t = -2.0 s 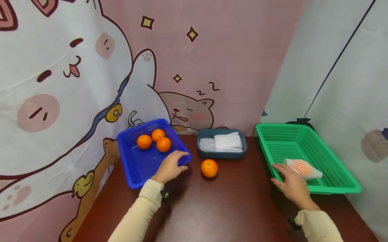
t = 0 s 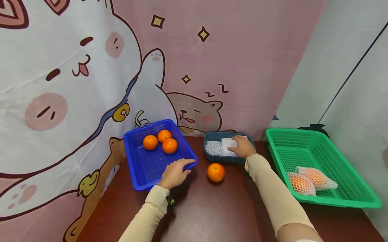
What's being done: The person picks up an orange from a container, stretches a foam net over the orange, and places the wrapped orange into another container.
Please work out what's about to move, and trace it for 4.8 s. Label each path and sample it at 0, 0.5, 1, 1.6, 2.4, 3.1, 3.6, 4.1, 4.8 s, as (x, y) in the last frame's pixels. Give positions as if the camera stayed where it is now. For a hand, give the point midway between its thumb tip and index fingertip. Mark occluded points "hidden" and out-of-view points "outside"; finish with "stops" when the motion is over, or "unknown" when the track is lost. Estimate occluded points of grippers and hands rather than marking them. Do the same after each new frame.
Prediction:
white foam net: (230, 145) (230, 143) (231, 144) (224, 142) (215, 162) (214, 161) (215, 166) (218, 166) (230, 167)
left hand: (198, 166) (197, 165) (197, 166) (197, 166) (213, 155) (218, 160) (220, 163) (223, 164) (224, 172)
right hand: (235, 144) (230, 143) (232, 146) (231, 142) (223, 161) (216, 156) (223, 165) (224, 162) (233, 163)

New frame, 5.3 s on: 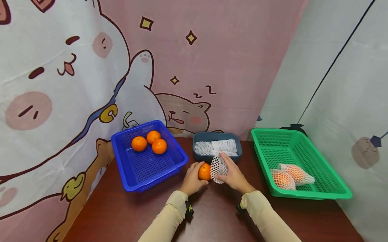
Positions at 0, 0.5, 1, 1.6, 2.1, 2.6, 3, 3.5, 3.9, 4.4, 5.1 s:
orange: (206, 172) (204, 170) (208, 160) (215, 164) (212, 167) (209, 169) (206, 169) (206, 167) stops
white foam net: (219, 168) (220, 171) (220, 173) (219, 177) (222, 174) (218, 168) (214, 166) (211, 162) (208, 160) stops
left hand: (211, 172) (210, 169) (213, 159) (218, 163) (216, 167) (214, 168) (212, 169) (208, 164) (207, 163) (206, 161) (210, 164)
right hand: (221, 165) (223, 168) (222, 168) (219, 168) (219, 167) (225, 167) (220, 167) (221, 165) (219, 165) (215, 173) (217, 165)

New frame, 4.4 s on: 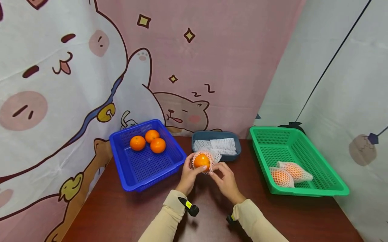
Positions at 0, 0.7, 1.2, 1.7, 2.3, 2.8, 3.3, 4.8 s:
orange: (202, 162) (204, 164) (203, 163) (204, 162) (211, 171) (214, 172) (217, 172) (221, 175)
white foam net: (207, 158) (205, 160) (205, 161) (204, 162) (211, 171) (213, 172) (214, 172) (218, 175)
left hand: (205, 160) (209, 163) (207, 162) (203, 164) (208, 171) (212, 169) (213, 167) (182, 168)
right hand: (214, 172) (216, 164) (214, 169) (209, 174) (219, 166) (217, 171) (219, 169) (222, 173)

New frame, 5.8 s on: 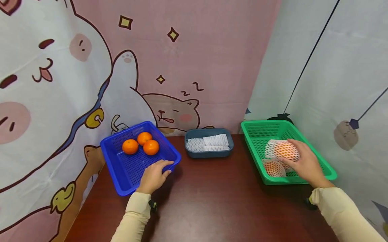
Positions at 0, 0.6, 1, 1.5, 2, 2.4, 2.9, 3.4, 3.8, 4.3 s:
orange: (286, 151) (306, 158) (302, 161) (303, 165) (297, 165) (291, 157) (299, 166) stops
white foam net: (282, 150) (302, 158) (298, 161) (300, 164) (296, 163) (291, 156) (298, 164) stops
left hand: (177, 167) (176, 167) (176, 167) (176, 167) (176, 167) (176, 167) (176, 167) (176, 167) (177, 167) (167, 154)
right hand: (288, 149) (311, 156) (307, 158) (310, 162) (307, 167) (292, 152) (261, 160) stops

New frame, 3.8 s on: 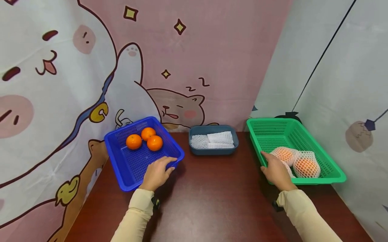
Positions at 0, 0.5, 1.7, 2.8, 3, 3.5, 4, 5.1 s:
orange: (155, 143) (155, 143) (156, 144) (164, 130) (175, 130) (198, 143) (204, 162) (207, 168)
left hand: (181, 164) (171, 151) (159, 142) (170, 129) (181, 129) (202, 142) (211, 161) (213, 168)

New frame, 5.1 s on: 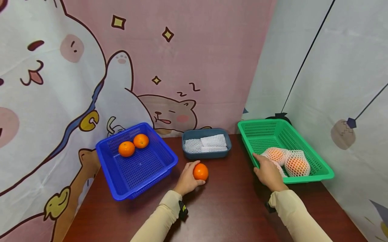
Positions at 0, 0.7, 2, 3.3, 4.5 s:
left hand: (207, 171) (203, 168) (176, 167) stops
right hand: (259, 161) (259, 161) (257, 162) (215, 141) (210, 144)

